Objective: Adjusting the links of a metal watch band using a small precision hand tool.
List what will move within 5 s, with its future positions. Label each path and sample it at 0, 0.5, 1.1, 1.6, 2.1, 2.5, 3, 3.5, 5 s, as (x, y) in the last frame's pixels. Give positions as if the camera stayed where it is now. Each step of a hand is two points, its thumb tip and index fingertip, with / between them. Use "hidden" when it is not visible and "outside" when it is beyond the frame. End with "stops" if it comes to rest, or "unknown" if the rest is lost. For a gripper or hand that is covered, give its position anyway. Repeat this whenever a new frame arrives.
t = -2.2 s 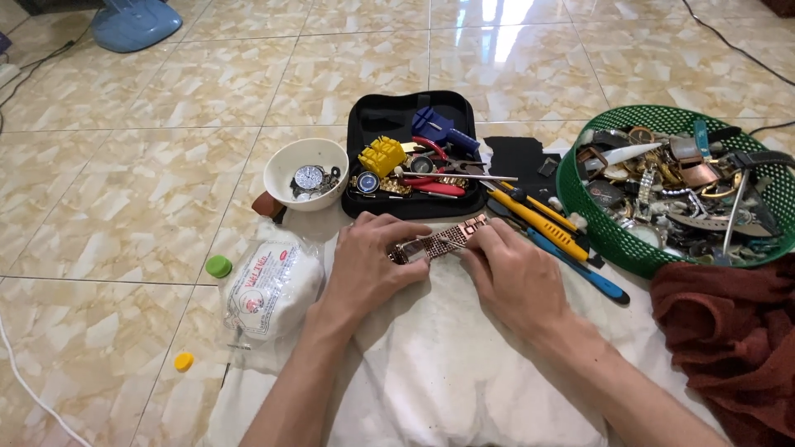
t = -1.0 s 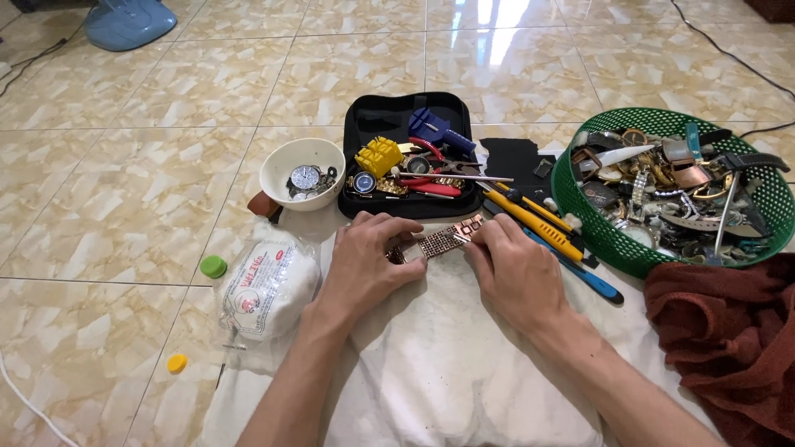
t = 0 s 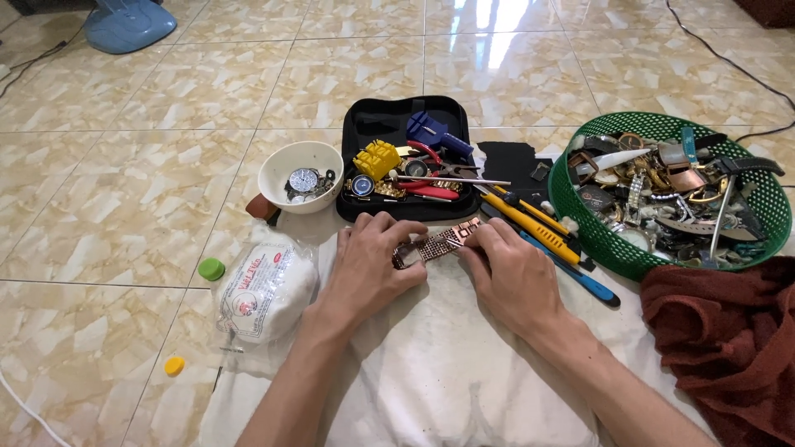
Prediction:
right hand: (465, 249)/(464, 245) (463, 241)/(467, 251) (470, 255)/(474, 259) (470, 255)/(472, 260) (461, 255)/(460, 256) (477, 249)/(481, 255) (474, 252)/(480, 258) (458, 261)/(471, 261) (448, 251)/(455, 257)

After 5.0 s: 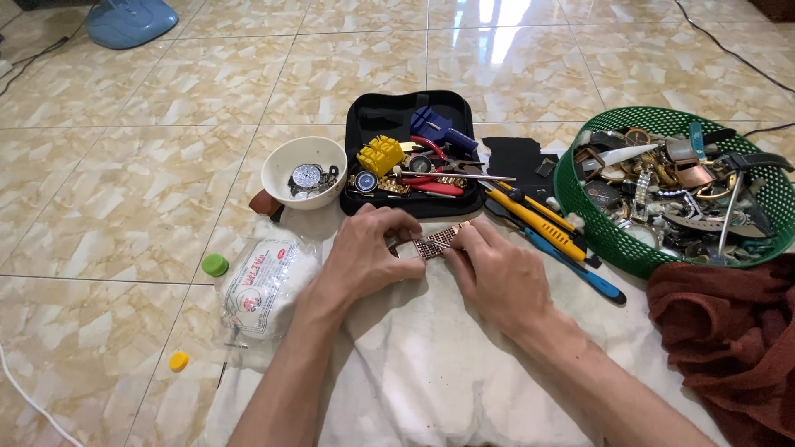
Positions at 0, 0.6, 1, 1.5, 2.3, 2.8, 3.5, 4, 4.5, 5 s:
small metal precision tool: (450, 247) (449, 241) (449, 249) (473, 234) (472, 241) (476, 242) (467, 243) (448, 252) (467, 239) (479, 236)
right hand: (450, 247)/(457, 253) (450, 240)/(458, 249) (448, 246)/(459, 258) (473, 235)/(483, 244) (463, 248)/(474, 251) (473, 247)/(481, 253) (470, 244)/(476, 254) (452, 256)/(460, 259) (470, 238)/(477, 248) (479, 241)/(494, 241)

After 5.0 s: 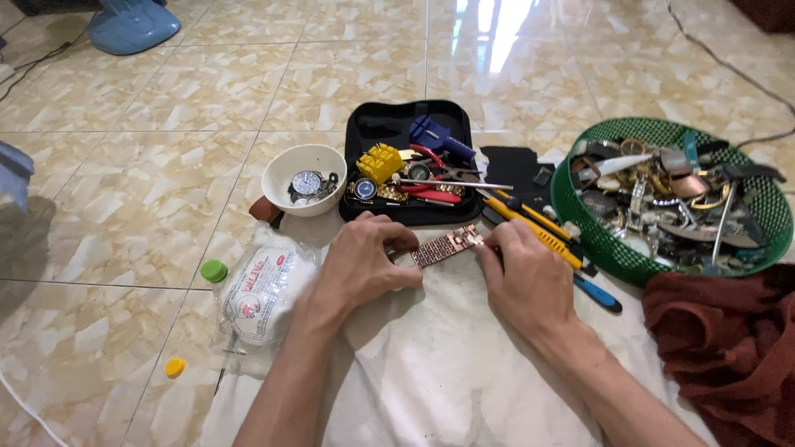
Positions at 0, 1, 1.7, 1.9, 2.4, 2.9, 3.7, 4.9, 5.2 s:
right hand: (478, 248)/(493, 249) (473, 245)/(480, 252) (480, 240)/(488, 250) (482, 239)/(492, 251) (497, 235)/(503, 244) (495, 237)/(502, 246) (484, 246)/(489, 253) stops

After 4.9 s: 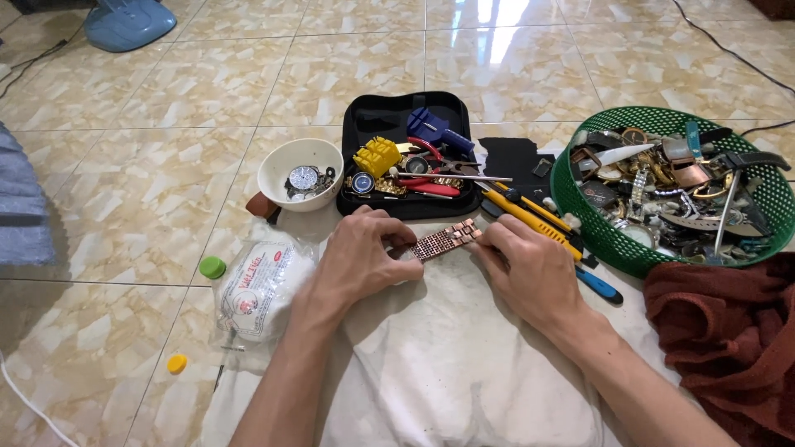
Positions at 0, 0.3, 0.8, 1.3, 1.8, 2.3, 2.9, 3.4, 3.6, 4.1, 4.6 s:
rose-gold metal watch: (430, 245) (430, 245) (428, 246) (425, 247) (420, 248) (448, 235) stops
left hand: (424, 262)/(413, 242) (427, 262)/(416, 241) (425, 263)/(414, 242) (423, 270)/(410, 245) (422, 271)/(404, 248) (454, 250)/(438, 234) stops
right hand: (476, 243)/(481, 249) (479, 244)/(481, 247) (480, 250)/(491, 255) (491, 240)/(496, 245) (482, 243)/(488, 249) (486, 240)/(494, 242) (483, 240)/(491, 245) (478, 242)/(484, 246) (471, 246)/(479, 249) (474, 245)/(481, 249) (488, 236)/(496, 238)

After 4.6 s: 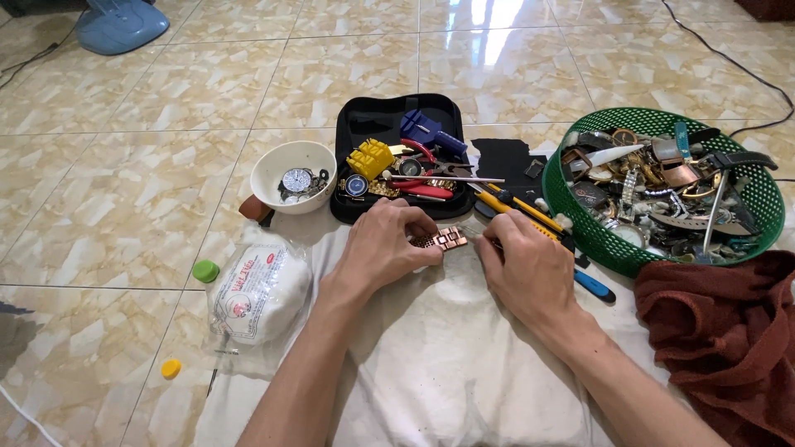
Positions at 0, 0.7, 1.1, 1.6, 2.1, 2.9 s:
small metal precision tool: (479, 240) (471, 255) (482, 244) (475, 250) (469, 245) (467, 245)
right hand: (482, 237)/(490, 240) (476, 251)/(485, 256) (490, 248)/(502, 252) (484, 249)/(493, 258) (475, 242)/(486, 251) (476, 244)/(484, 251)

